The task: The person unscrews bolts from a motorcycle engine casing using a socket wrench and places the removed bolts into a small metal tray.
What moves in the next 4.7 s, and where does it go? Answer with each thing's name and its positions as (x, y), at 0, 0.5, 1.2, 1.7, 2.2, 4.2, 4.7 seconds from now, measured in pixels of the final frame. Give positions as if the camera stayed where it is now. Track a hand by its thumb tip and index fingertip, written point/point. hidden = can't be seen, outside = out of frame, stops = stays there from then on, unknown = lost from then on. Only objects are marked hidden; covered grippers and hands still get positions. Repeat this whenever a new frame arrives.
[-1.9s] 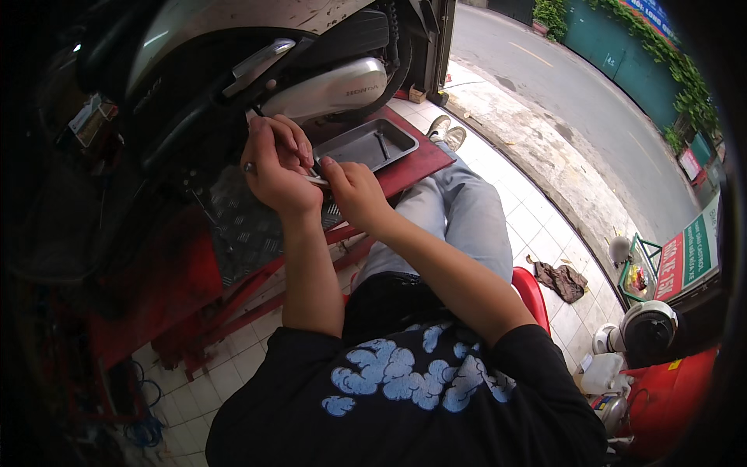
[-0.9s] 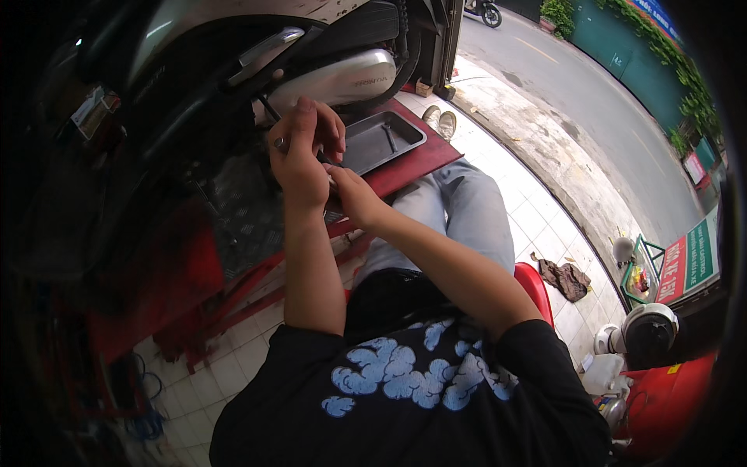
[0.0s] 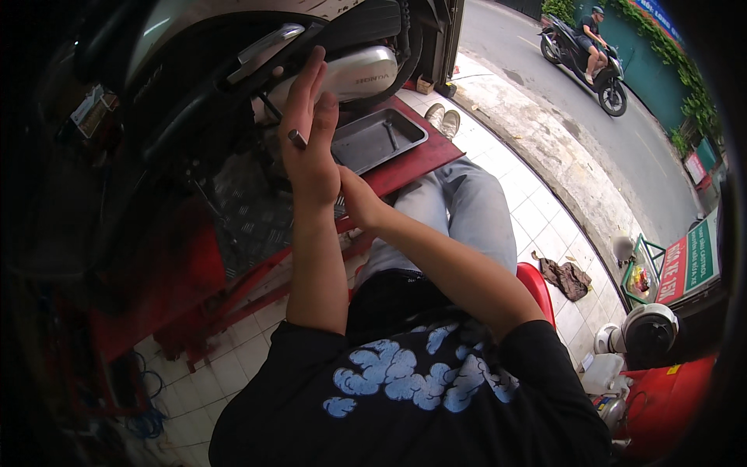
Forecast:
metal T-handle socket wrench: (299, 142) (305, 137) (307, 132) (312, 130) (307, 133) (360, 121) (350, 130)
left hand: (337, 100)/(321, 54) (341, 94)/(347, 60) (330, 88)/(359, 66) (332, 93)/(352, 56) (308, 98)/(332, 129) (330, 100)/(328, 130) (338, 107)/(342, 132)
right hand: (329, 172)/(312, 170) (329, 166)/(306, 171) (337, 161)/(316, 166) (329, 170)/(305, 168) (347, 149)/(338, 175) (391, 152)/(384, 136) (367, 179)/(360, 153)

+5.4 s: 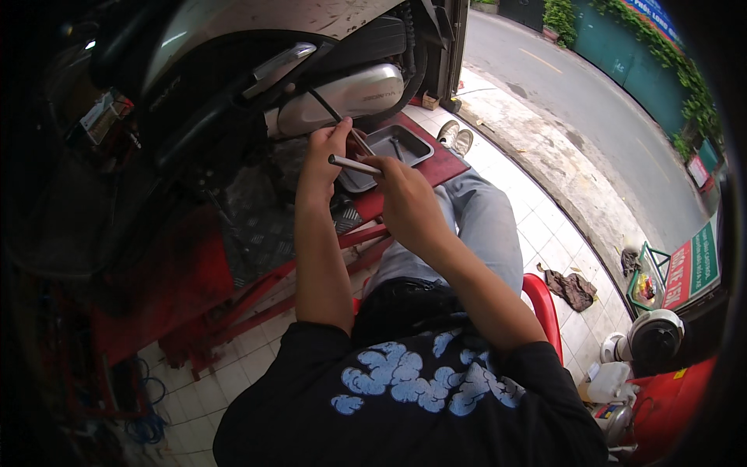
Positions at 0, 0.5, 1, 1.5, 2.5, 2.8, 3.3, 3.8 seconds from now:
metal T-handle socket wrench: (360, 140) (316, 143) (325, 153) (323, 155) (319, 155) (317, 154) (315, 154) (319, 141)
left hand: (346, 117)/(358, 139) (304, 123)/(315, 142) (304, 122)/(315, 142) (303, 122)/(311, 146) (298, 118)/(307, 140) (296, 119)/(305, 136) (295, 120)/(307, 128) (301, 116)/(311, 133)
right hand: (383, 190)/(369, 164) (349, 188)/(332, 159) (342, 177)/(337, 149) (332, 177)/(332, 151) (313, 163)/(301, 165) (311, 163)/(300, 169) (316, 166)/(303, 169) (337, 164)/(327, 157)

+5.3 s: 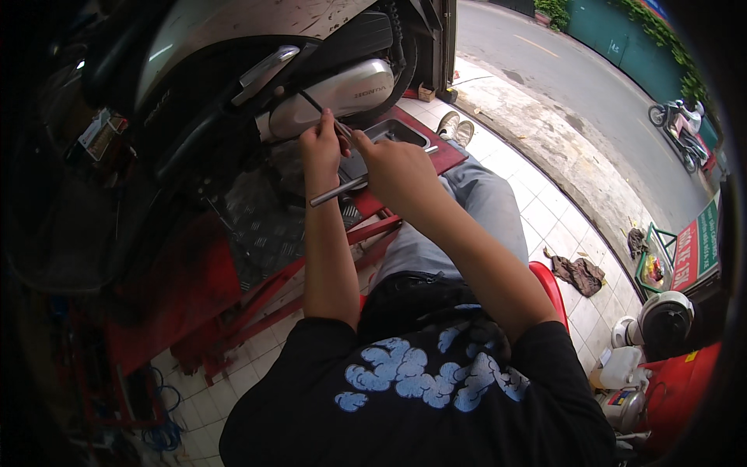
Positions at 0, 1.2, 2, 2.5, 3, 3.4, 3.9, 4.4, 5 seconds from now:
right hand: (375, 163)/(356, 132) (368, 172)/(356, 146) (357, 159)/(347, 153) (359, 142)/(349, 136) (377, 167)/(362, 143) (385, 157)/(361, 127) (370, 163)/(362, 150) (384, 159)/(373, 136) (379, 151)/(362, 124)

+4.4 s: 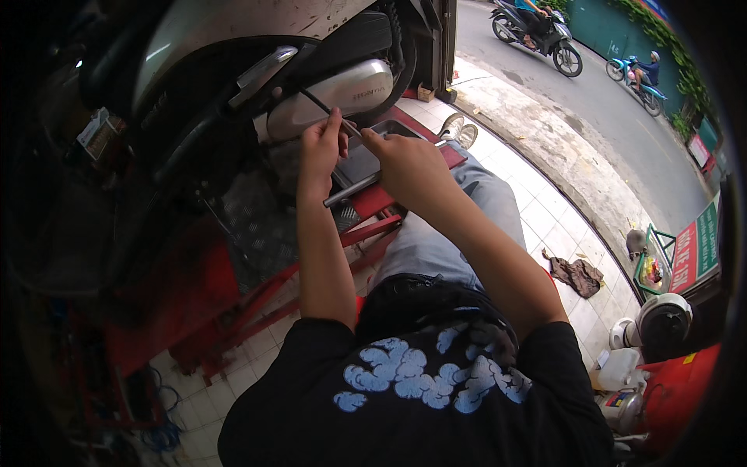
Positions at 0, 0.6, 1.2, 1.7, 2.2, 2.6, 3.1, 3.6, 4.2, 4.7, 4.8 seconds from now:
metal T-handle socket wrench: (353, 130) (347, 127) (355, 131) (353, 133) (344, 133) (345, 130) (350, 135) (363, 122) (361, 119) (354, 127) (367, 123)
right hand: (384, 161)/(373, 137) (379, 153)/(363, 125) (359, 151)/(347, 149) (387, 175)/(369, 144) (377, 172)/(359, 137) (365, 164)/(352, 145) (370, 169)/(363, 151) (365, 143)/(355, 143) (373, 145)/(363, 136) (370, 148)/(358, 133) (375, 138)/(361, 133)

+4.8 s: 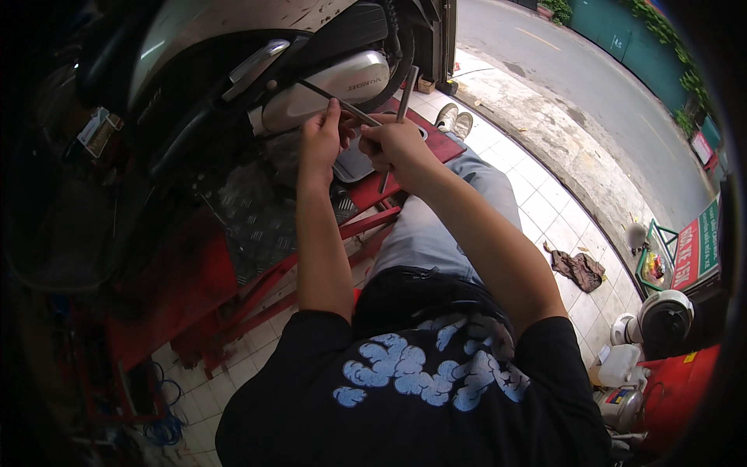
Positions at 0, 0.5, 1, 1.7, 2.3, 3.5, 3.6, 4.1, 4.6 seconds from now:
metal T-handle socket wrench: (358, 114) (348, 120) (344, 125) (345, 121) (335, 125) (340, 114) (338, 116) (354, 118) (343, 135)
left hand: (334, 99)/(353, 120) (335, 100)/(354, 121) (325, 100)/(347, 119) (323, 99)/(345, 118) (316, 99)/(346, 119) (318, 99)/(345, 118) (318, 99)/(345, 117) (328, 100)/(353, 117) (317, 104)/(347, 118)
right hand: (366, 129)/(352, 124) (364, 143)/(355, 138) (379, 162)/(362, 141) (363, 146)/(352, 133) (363, 164)/(360, 150) (374, 140)/(357, 118) (370, 138)/(355, 115) (360, 137)/(347, 134) (352, 162)/(349, 136)

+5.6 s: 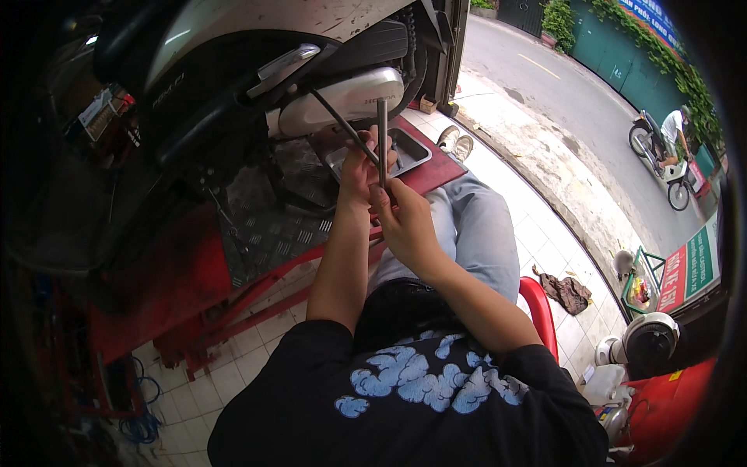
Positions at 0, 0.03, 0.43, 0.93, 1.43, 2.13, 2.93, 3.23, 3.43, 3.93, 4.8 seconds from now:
left hand: (360, 141)/(369, 145) (359, 141)/(370, 143) (376, 144)/(383, 160) (363, 140)/(369, 152) (351, 136)/(359, 129) (339, 131)/(345, 121) (368, 145)/(372, 162) (364, 141)/(373, 157) (367, 138)/(371, 157) (353, 134)/(365, 145) (340, 132)/(350, 135)
right hand: (374, 193)/(376, 193) (373, 193)/(376, 194) (355, 213)/(357, 217) (411, 205)/(405, 180) (409, 206)/(416, 158) (372, 217)/(383, 215) (410, 182)/(420, 132) (374, 247)/(351, 198) (410, 191)/(418, 142) (402, 209)/(397, 163) (395, 215)/(400, 173)

